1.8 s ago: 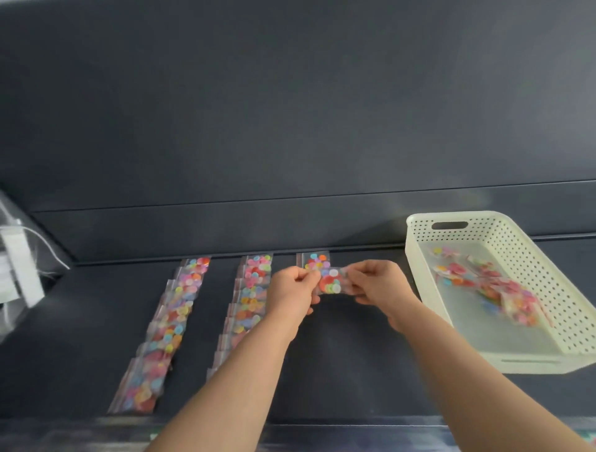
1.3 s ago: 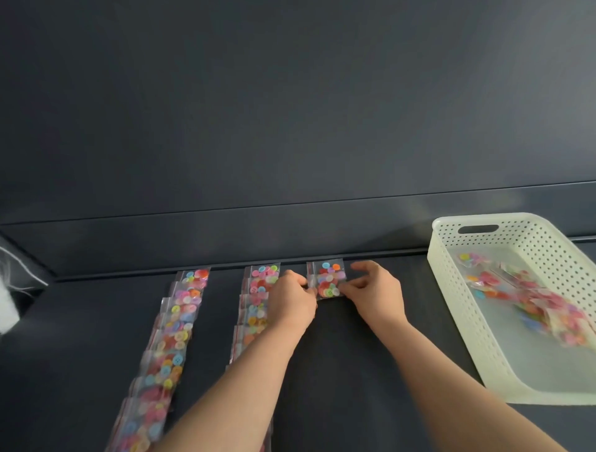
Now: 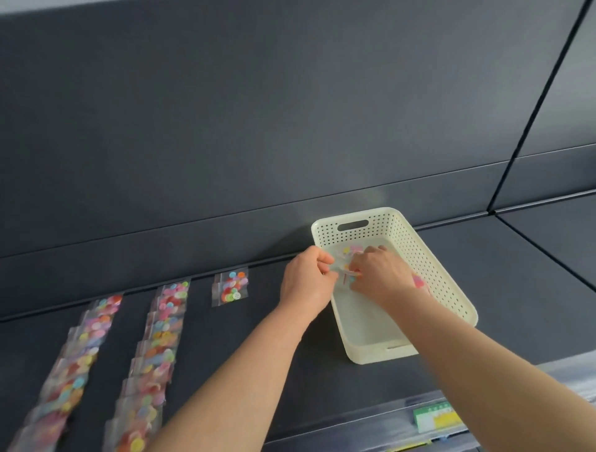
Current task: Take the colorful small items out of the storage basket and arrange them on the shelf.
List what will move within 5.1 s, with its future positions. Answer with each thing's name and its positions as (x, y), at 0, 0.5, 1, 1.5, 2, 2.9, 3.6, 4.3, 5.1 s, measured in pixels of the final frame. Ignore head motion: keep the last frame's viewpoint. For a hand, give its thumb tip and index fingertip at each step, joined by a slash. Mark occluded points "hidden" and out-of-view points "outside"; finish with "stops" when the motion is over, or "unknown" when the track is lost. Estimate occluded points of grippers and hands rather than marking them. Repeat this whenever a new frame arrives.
clear bag of colorful buttons: (349, 274) (349, 277) (277, 258) (245, 319) (231, 308) stops
clear bag of colorful buttons: hidden hidden hidden (361, 280) (361, 280) hidden (350, 253) (248, 306) (226, 319)
left hand: (331, 270)/(332, 260) (324, 268)/(327, 260) (274, 263)/(280, 270) (219, 315)/(225, 316) (211, 303)/(211, 314) (315, 263)/(310, 266) (324, 255)/(315, 249) (233, 301)/(242, 304) (219, 317)/(211, 318)
right hand: (353, 271)/(350, 263) (359, 267)/(351, 271) (302, 250)/(294, 257) (261, 308)/(259, 307) (248, 294)/(250, 280) (352, 256)/(345, 251) (361, 246)/(356, 252) (255, 303)/(261, 286) (238, 312)/(250, 294)

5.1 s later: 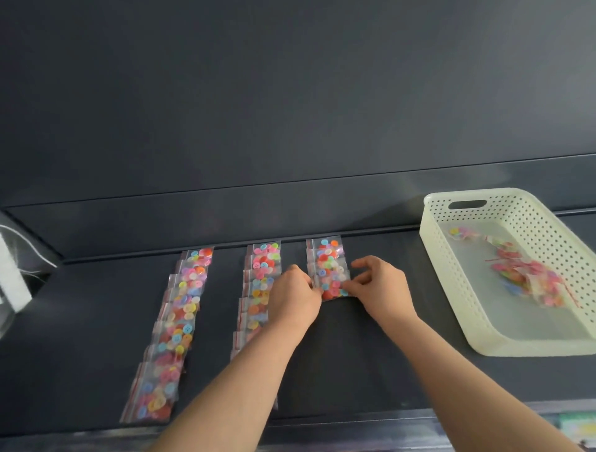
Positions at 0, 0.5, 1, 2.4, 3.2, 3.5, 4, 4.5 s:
clear bag of colorful buttons: (333, 287) (339, 289) (345, 292) hidden hidden hidden hidden hidden
clear bag of colorful buttons: hidden hidden hidden (391, 249) (354, 291) (337, 305) (340, 301) hidden
clear bag of colorful buttons: hidden hidden hidden (439, 259) (426, 279) (426, 279) (415, 283) (404, 287)
left hand: (319, 283)/(310, 283) (387, 262)/(382, 258) (463, 251)/(454, 236) (372, 241)/(377, 243) (333, 281)/(335, 273) (317, 292)/(307, 284) (330, 276)/(315, 265) (382, 270)/(374, 254)
right hand: (342, 282)/(352, 265) (419, 245)/(411, 241) (534, 277)/(541, 267) (452, 239)/(433, 229) (373, 273)/(369, 279) (354, 288)/(357, 270) (379, 272)/(376, 262) (425, 299)/(411, 290)

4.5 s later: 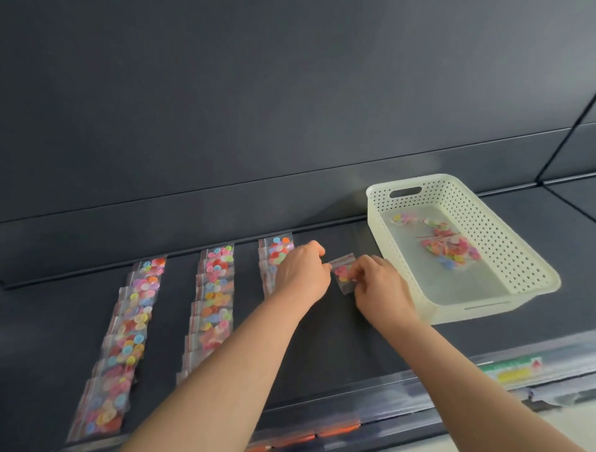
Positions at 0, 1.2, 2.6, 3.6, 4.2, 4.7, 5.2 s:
clear bag of colorful buttons: (345, 273) (293, 282) (287, 305) (287, 305) hidden hidden hidden
clear bag of pink and yellow buttons: (404, 218) (404, 218) (404, 218) (418, 220) (333, 292) (299, 332) (293, 322)
left hand: (326, 260)/(320, 246) (271, 282)/(277, 286) (403, 242)/(387, 236) (409, 217)/(385, 209) (316, 291)/(321, 297) (277, 334)/(282, 344) (276, 322)/(270, 330)
right hand: (365, 282)/(353, 275) (316, 269)/(311, 259) (444, 239)/(428, 233) (439, 207)/(428, 187) (348, 288)/(340, 271) (314, 327)/(315, 304) (303, 312)/(316, 283)

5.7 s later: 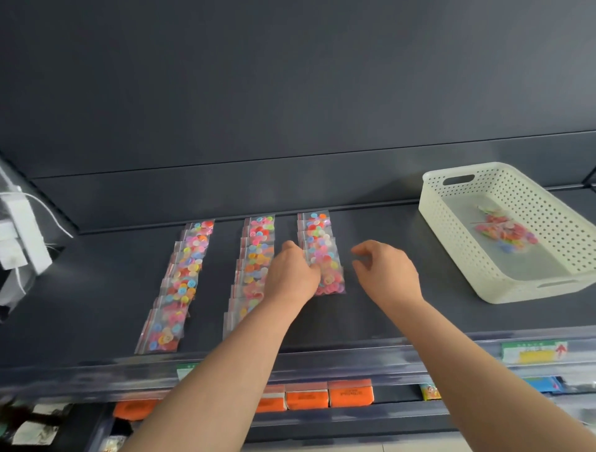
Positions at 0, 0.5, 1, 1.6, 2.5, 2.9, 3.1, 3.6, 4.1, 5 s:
clear bag of colorful buttons: hidden hidden hidden (481, 203) (350, 277) (334, 279) (325, 273) (328, 282) (330, 298) (344, 297)
left hand: (317, 262)/(301, 253) (461, 226)/(452, 219) (475, 224)/(463, 206) (454, 205)/(457, 214) (329, 269)/(331, 273) (313, 272)/(317, 277) (305, 268)/(309, 271) (308, 273)/(312, 277) (311, 293)/(308, 308) (483, 222)/(459, 211)
right hand: (361, 260)/(356, 246) (508, 219)/(492, 211) (522, 243)/(523, 238) (484, 200)/(474, 208) (357, 259)/(358, 262) (351, 268)/(356, 262) (351, 290)/(353, 277) (343, 286)/(345, 274) (341, 293)/(350, 274) (542, 229)/(516, 221)

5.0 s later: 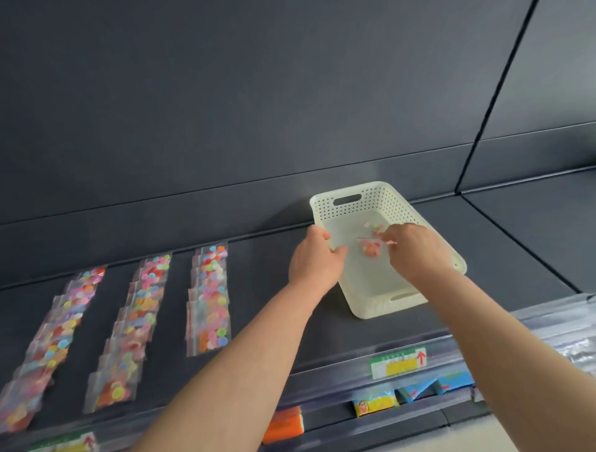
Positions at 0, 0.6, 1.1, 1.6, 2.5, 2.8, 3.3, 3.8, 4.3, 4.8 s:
clear bag of orange and pink buttons: (372, 246) (364, 225) (276, 266) (232, 292) (202, 351) (203, 350) (208, 350) (213, 351) stops
clear bag of pink buttons: (398, 247) (398, 247) (398, 247) (398, 247) (398, 247) (398, 247) (398, 247) (388, 241) (376, 234) (297, 289)
left hand: (343, 244)/(328, 234) (340, 232)/(323, 223) (258, 262)/(265, 270) (209, 283)/(217, 296) (198, 349)/(186, 345) (199, 347)/(176, 338) (271, 291)/(264, 284) (344, 255)/(345, 241) (338, 237)/(335, 229) (277, 267)/(280, 275)
right hand: (399, 243)/(382, 237) (365, 215)/(365, 224) (294, 247)/(287, 255) (246, 288)/(245, 278) (225, 332)/(234, 301) (227, 326)/(233, 305) (301, 265)/(295, 260) (390, 254)/(382, 227) (376, 227)/(371, 217) (307, 273)/(292, 242)

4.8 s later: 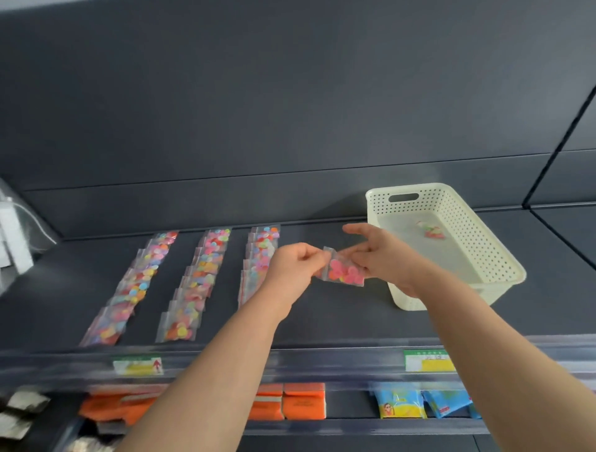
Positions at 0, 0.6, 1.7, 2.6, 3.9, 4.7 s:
clear bag of pink buttons: (343, 270) (282, 291) (250, 321) (258, 321) (258, 321) hidden
clear bag of colorful buttons: (431, 230) (431, 230) (431, 230) (431, 230) (283, 277) (260, 321)
left hand: (327, 248)/(328, 257) (262, 270)/(268, 278) (243, 303)/(231, 316) (390, 238)/(389, 231) (264, 278)/(269, 279) (237, 323)/(234, 324)
right hand: (354, 258)/(343, 229) (303, 276)/(293, 273) (270, 301)/(279, 291) (433, 243)/(426, 230) (275, 292)/(289, 270) (260, 318)/(272, 304)

